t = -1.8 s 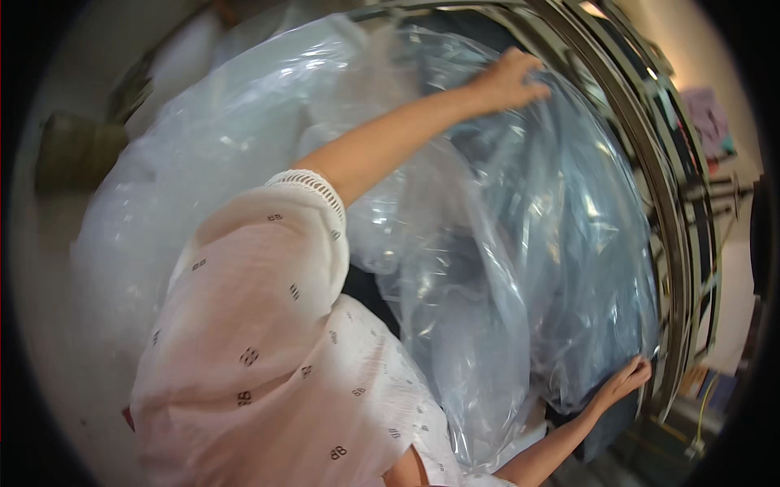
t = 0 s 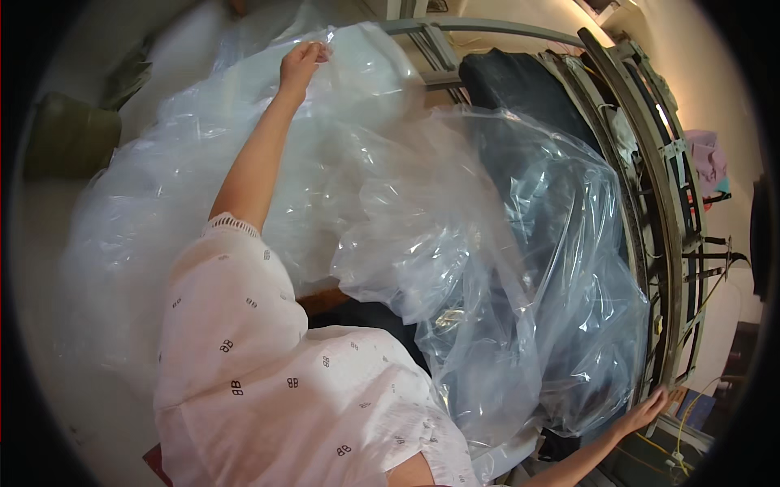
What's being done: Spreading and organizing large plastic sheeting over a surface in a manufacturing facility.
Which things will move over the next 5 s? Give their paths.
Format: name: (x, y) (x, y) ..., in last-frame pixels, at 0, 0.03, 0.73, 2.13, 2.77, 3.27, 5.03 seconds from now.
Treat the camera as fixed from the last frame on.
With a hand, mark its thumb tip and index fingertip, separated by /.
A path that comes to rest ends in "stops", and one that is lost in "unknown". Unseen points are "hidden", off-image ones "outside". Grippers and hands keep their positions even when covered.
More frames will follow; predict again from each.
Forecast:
large clear plastic sheet: (469, 250) (467, 249) (389, 243) (525, 401) (530, 463) (540, 464) (519, 462)
left hand: (319, 48)/(325, 49) (312, 44)/(320, 44) (210, 193)/(214, 200) outside outside (632, 432)/(631, 429) (581, 463)/(588, 466)
right hand: (658, 392)/(661, 384) (666, 387)/(669, 377) (486, 133)/(484, 132) (534, 412)/(537, 385) outside outside outside

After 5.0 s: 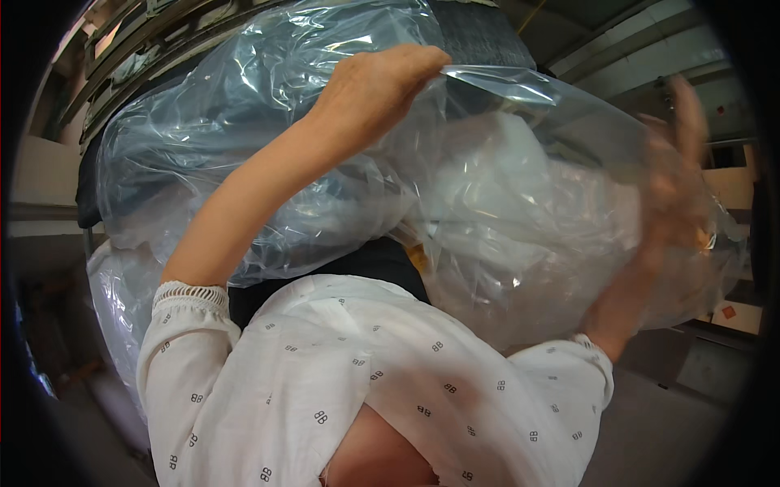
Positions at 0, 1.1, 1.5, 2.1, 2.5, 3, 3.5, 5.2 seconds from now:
large clear plastic sheet: (390, 189) (329, 162) (288, 206) (264, 204) (283, 176) (292, 172) (383, 150) (375, 226)
left hand: (421, 73)/(436, 59) (153, 136)/(146, 126) (217, 300)/(217, 293) (273, 100)/(289, 79) (296, 75)/(286, 69) (319, 51)/(323, 45) (368, 69)/(370, 53) (46, 183)/(45, 181)
right hand: (651, 129)/(675, 89) (424, 83)/(415, 89) (357, 181)/(356, 179) (407, 244)/(404, 236) (433, 234)/(434, 232) (454, 216)/(454, 212) (474, 83)/(481, 101) (569, 279)/(570, 274)

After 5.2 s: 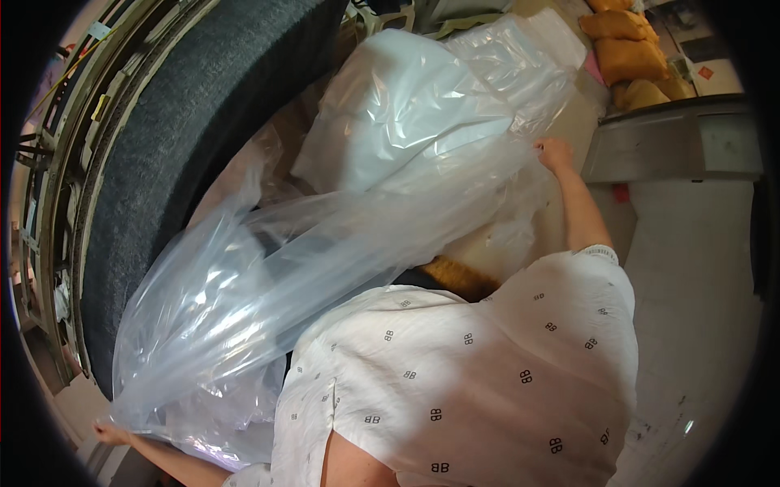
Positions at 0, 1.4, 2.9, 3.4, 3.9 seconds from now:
large clear plastic sheet: (311, 262) (242, 217) (209, 310) (217, 291) (203, 296)
left hand: (93, 422)/(90, 421) (128, 421)/(130, 426) (106, 379)/(108, 378) (105, 381)/(107, 380) (96, 359)/(96, 358)
right hand: (543, 149)/(541, 143) outside (216, 225)/(215, 228) (64, 333)/(121, 164) unknown

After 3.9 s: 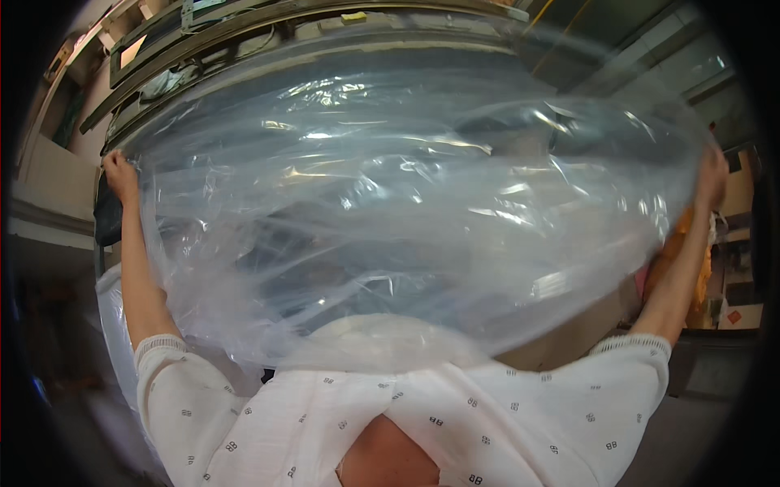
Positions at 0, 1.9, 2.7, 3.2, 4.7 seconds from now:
large clear plastic sheet: (390, 213) (284, 182) (291, 171) (269, 172) (373, 200)
left hand: (106, 164)/(106, 164) (64, 202)/(66, 204) (106, 148)/(106, 153) (90, 164)/(97, 163) (310, 119)/(306, 119)
right hand: (701, 150)/(699, 144) (518, 23)/(518, 21) (502, 41)/(508, 43) (517, 33)/(513, 35) (449, 77)/(447, 73)

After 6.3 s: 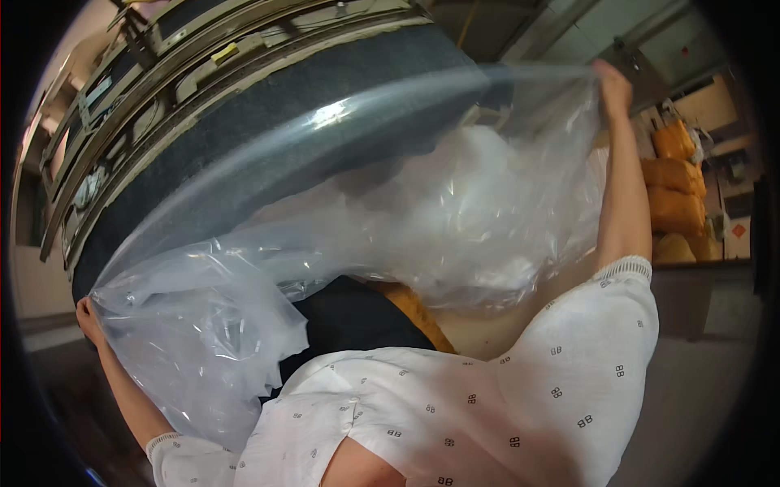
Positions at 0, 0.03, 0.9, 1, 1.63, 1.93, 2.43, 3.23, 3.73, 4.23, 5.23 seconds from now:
large clear plastic sheet: (341, 231) (337, 223) (239, 256) (232, 266) (211, 293) (230, 264) (296, 292) (279, 244) (259, 253) (204, 265) (231, 234)
left hand: (84, 305)/(84, 306) (85, 310)/(86, 311) (84, 291)/(84, 295) (79, 282)/(79, 288) (84, 282)/(84, 284) (84, 288)/(81, 286) (102, 258)/(102, 255) (81, 322)/(83, 325) (77, 377)/(77, 370) (50, 366)/(47, 356) (64, 269)/(68, 273)
right hand: (588, 84)/(591, 79) (585, 47)/(590, 43) (437, 30)/(448, 31) (406, 26)/(414, 23) (469, 120)/(435, 107) (498, 248)/(325, 140) (708, 121)/(706, 112) (411, 72)/(415, 75) (362, 53)/(372, 47) outside (390, 15)/(406, 10)

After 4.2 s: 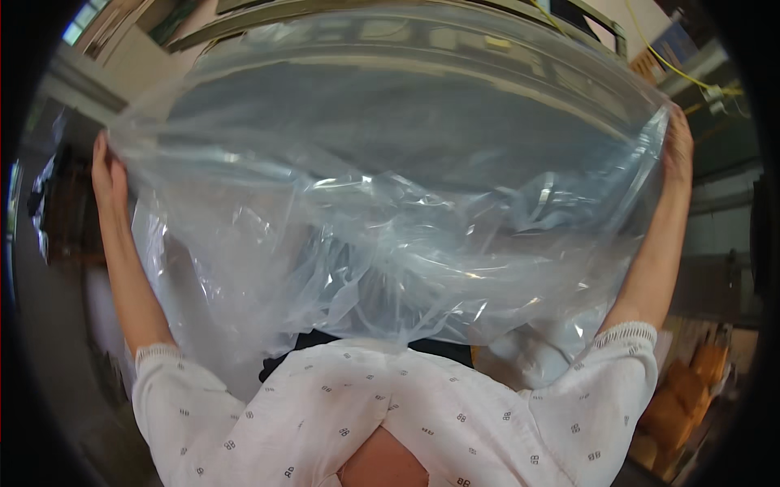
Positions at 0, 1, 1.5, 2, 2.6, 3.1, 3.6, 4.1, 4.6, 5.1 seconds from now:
large clear plastic sheet: (384, 201) (393, 185) (403, 185) (387, 214) (454, 243) (399, 247) (363, 257) (365, 248) (413, 273) (422, 231)
left hand: (100, 138)/(105, 127) (185, 76)/(186, 81) (174, 80)/(180, 84) (142, 101)/(137, 91) (484, 133)/(477, 141) (147, 170)/(150, 175) (190, 102)/(186, 105) (184, 98)/(178, 102) (194, 100)/(190, 104) (223, 100)/(224, 99)
right hand: (668, 106)/(663, 100) (618, 119)/(630, 124) (637, 121)/(635, 130) (649, 196)/(637, 199) (600, 162)/(613, 154) (566, 184)/(577, 167) (552, 173)/(554, 154) (528, 320)/(517, 319) (585, 381)/(591, 377) (608, 358)/(603, 343)

